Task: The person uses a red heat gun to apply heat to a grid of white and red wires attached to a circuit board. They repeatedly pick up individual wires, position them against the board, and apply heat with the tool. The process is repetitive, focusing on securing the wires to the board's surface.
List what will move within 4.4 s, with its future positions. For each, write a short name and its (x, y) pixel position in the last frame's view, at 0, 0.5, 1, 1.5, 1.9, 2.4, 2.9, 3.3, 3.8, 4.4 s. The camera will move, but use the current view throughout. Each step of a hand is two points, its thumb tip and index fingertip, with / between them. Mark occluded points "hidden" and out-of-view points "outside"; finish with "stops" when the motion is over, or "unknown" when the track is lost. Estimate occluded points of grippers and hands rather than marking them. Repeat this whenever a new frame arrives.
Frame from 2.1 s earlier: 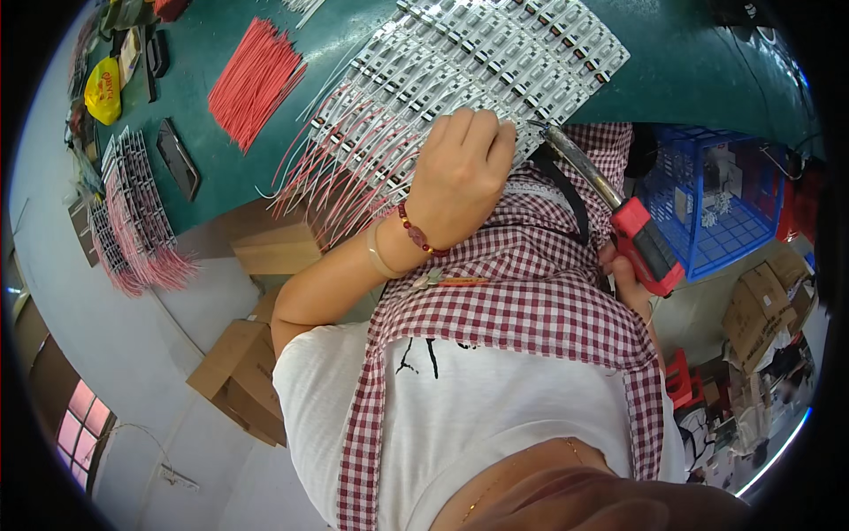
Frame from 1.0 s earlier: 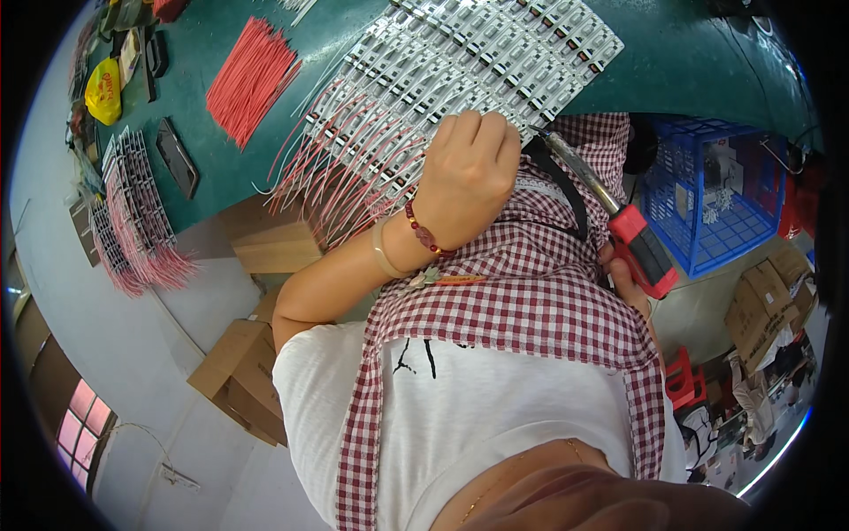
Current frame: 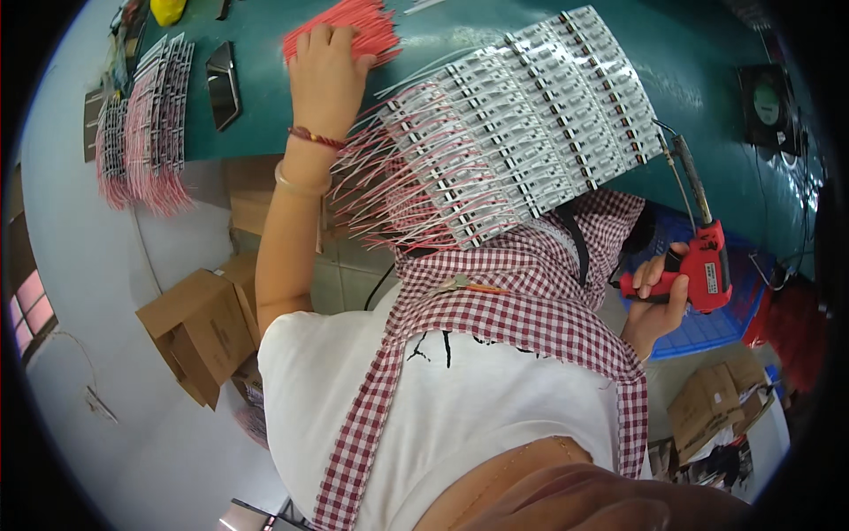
red soldering gun: (703, 259) (710, 245) (713, 243) (717, 244) (730, 236) (640, 174) (634, 183) (626, 190) (633, 192) (650, 202)
small bunch of red wires: hidden (351, 31) (287, 2) (389, 38) (464, 42) (384, 95) stops
left hand: (371, 51)/(361, 31) (362, 38)/(355, 31) (294, 7)/outside (378, 5)/outside (455, 45)/(469, 46) (464, 82)/(487, 66) (461, 86)/(486, 68) (464, 86)/(487, 69) (464, 84)/(487, 70) (471, 92)/(492, 72)
right hand: (688, 278)/(676, 243) (695, 264)/(681, 230) (697, 263)/(684, 230) (700, 267)/(686, 231) (714, 267)/(694, 221) (612, 207)/(609, 185) (604, 217)/(608, 193) (586, 229)/(598, 210) (595, 228)/(604, 203) (612, 229)/(615, 200)

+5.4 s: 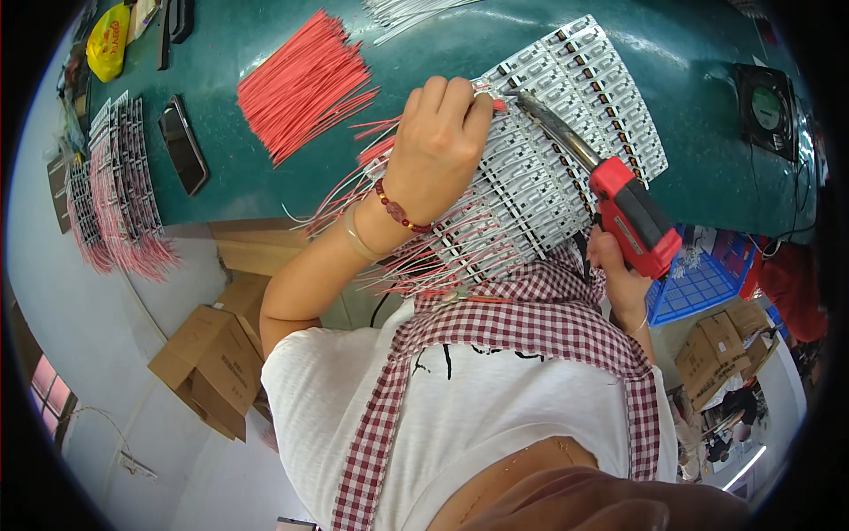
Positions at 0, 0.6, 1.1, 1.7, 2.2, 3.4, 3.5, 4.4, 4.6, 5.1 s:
red soldering gun: (624, 203) (637, 210) (635, 215) (623, 217) (628, 219) (623, 227) (627, 228) (631, 236) (626, 235) (635, 241)
small bunch of red wires: (387, 146) (389, 156) (390, 164) (392, 165) (390, 161) (399, 187) (398, 188) (409, 196) stops
left hand: (473, 119)/(487, 99) (476, 120)/(489, 102) (480, 133)/(502, 108) (478, 134)/(500, 115) (479, 132)/(498, 115) (489, 143)/(507, 123) (489, 143)/(506, 124) (494, 155)/(514, 132) stops
right hand: (590, 238)/(593, 224) (602, 239)/(606, 213) (602, 247)/(603, 226) (589, 252)/(591, 235) (592, 249)/(593, 233) (590, 256)/(592, 242) (590, 257)/(592, 243) (599, 265)/(602, 241) (592, 263)/(597, 242) (599, 268)/(601, 245)

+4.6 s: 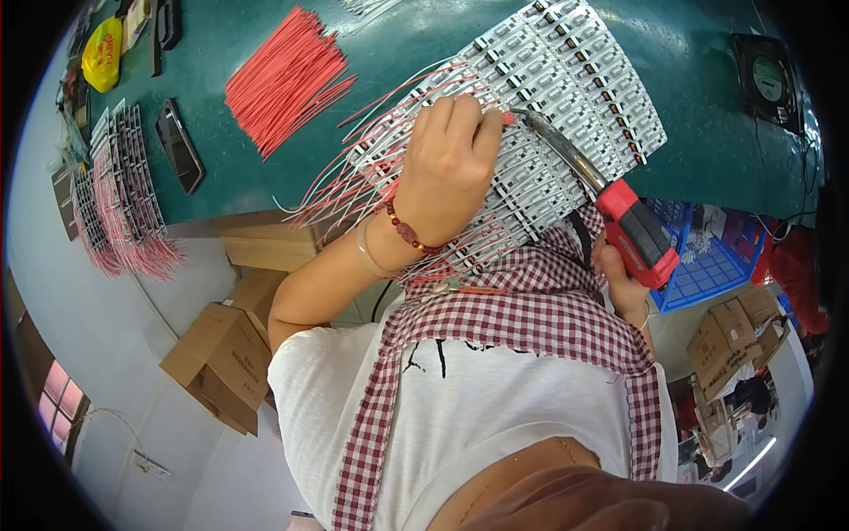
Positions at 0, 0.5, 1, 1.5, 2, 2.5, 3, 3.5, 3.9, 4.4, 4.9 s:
red soldering gun: (629, 220) (639, 227) (639, 226) (644, 228) (628, 229) (631, 231) (643, 234) (634, 238) (627, 236) (641, 246) (632, 244)
small bunch of red wires: (393, 187) (390, 182) (392, 181) (397, 189) (401, 194) (403, 191) (401, 185) (407, 191) (409, 194) (410, 189) (419, 204)
left hand: (479, 137)/(497, 113) (479, 135)/(494, 114) (480, 135)/(495, 114) (484, 146)/(505, 119) (485, 146)/(509, 120) (484, 144)/(507, 123) (489, 143)/(505, 122) (496, 151)/(514, 132) (501, 152)/(516, 132) (502, 151)/(519, 127) (504, 162)/(524, 139)
right hand: (593, 251)/(599, 228) (601, 256)/(603, 232) (600, 255)/(600, 240) (618, 253)/(604, 246) (596, 255)/(596, 244) (593, 256)/(597, 241) (604, 258)/(608, 239) (601, 262)/(601, 247) (595, 260)/(599, 246) (605, 269)/(604, 253) (598, 267)/(600, 251)

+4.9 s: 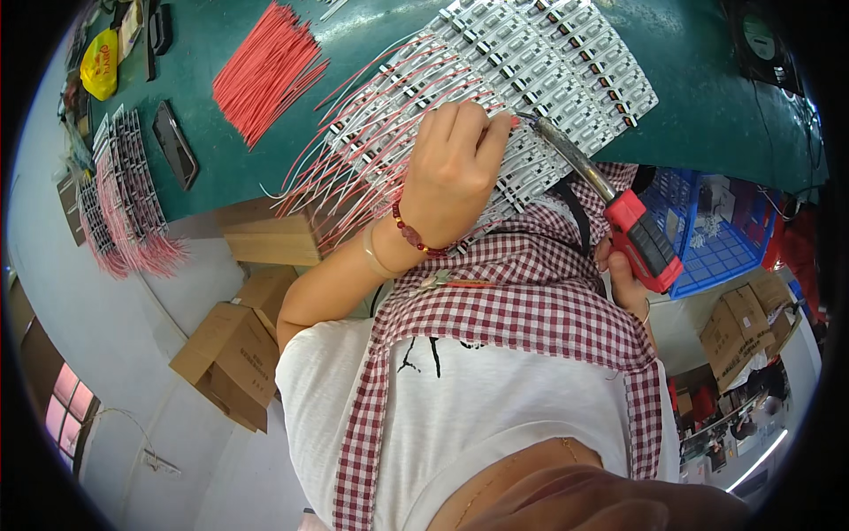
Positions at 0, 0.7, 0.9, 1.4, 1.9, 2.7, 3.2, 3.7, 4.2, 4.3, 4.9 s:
red soldering gun: (635, 228) (637, 227) (647, 231) (634, 227) (646, 230) (809, 187) (706, 135) (712, 130) (738, 156) (741, 169) (746, 185)
small bunch of red wires: (399, 190) (397, 190) (396, 192) (395, 192) (397, 191) (461, 136) (419, 201) (412, 190) hidden hidden hidden
left hand: (487, 142)/(507, 117) (488, 138)/(507, 119) (486, 138)/(506, 119) (484, 139)/(505, 122) (487, 135)/(506, 119) (445, 144)/(454, 134) (494, 230)/(496, 224) (506, 219)/(508, 214) unknown
right hand: (599, 254)/(602, 237) (601, 252)/(605, 237) (606, 255)/(610, 237) (597, 250)/(601, 233) (610, 254)/(611, 235) (799, 181)/(791, 161) (701, 157)/(680, 121) (708, 149)/(678, 113) (731, 182)/(702, 137) (733, 191)/(707, 145) (736, 207)/(716, 167)

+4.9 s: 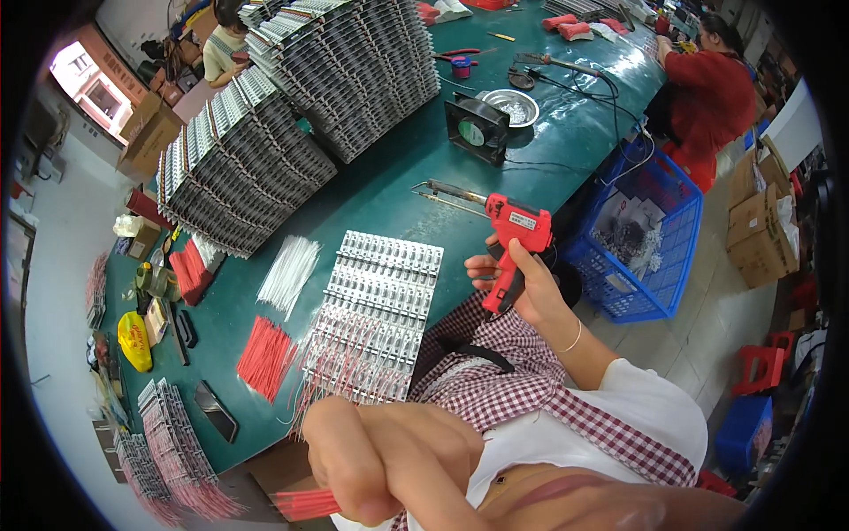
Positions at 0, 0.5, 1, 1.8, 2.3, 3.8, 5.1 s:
red soldering gun: (513, 223) (527, 226) (540, 231) (548, 236) (509, 288) (489, 286) (480, 273)
small bunch of red wires: (310, 504) outside outside (470, 353) (497, 320) (484, 314) hidden
left hand: outside/(366, 510) outside outside (470, 349)/(474, 351) (486, 327)/(485, 330) (476, 327)/(473, 328) (468, 319)/(464, 317)
right hand: (519, 240)/(493, 242) (532, 243)/(507, 245) (543, 248)/(519, 249) (546, 258)/(525, 252) (500, 329)/(499, 309) (485, 322)/(487, 310) (477, 314)/(476, 302)

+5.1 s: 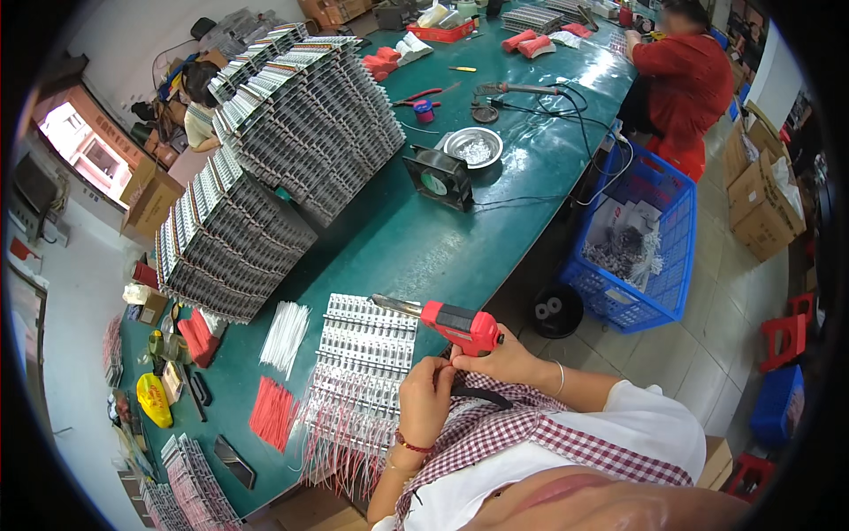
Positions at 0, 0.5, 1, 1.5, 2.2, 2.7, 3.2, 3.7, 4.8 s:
red soldering gun: (454, 324) (459, 315) (460, 315) (461, 326) (448, 337) (469, 317) (472, 312) (457, 330) (447, 337)
left hand: (448, 368)/(444, 366) (453, 370)/(450, 367) (456, 371)/(453, 369) (452, 369)/(447, 371) (445, 377)/(442, 381) (414, 406)/(414, 410) (378, 410)/(378, 407) (449, 382)/(445, 381) (440, 384)/(438, 382)
right hand: (454, 363)/(453, 351) (459, 359)/(449, 340) (461, 357)/(449, 337) (456, 367)/(456, 349) (453, 375)/(451, 360) (461, 365)/(459, 346) (462, 361)/(461, 348) (453, 375)/(454, 367) (446, 379)/(446, 372)

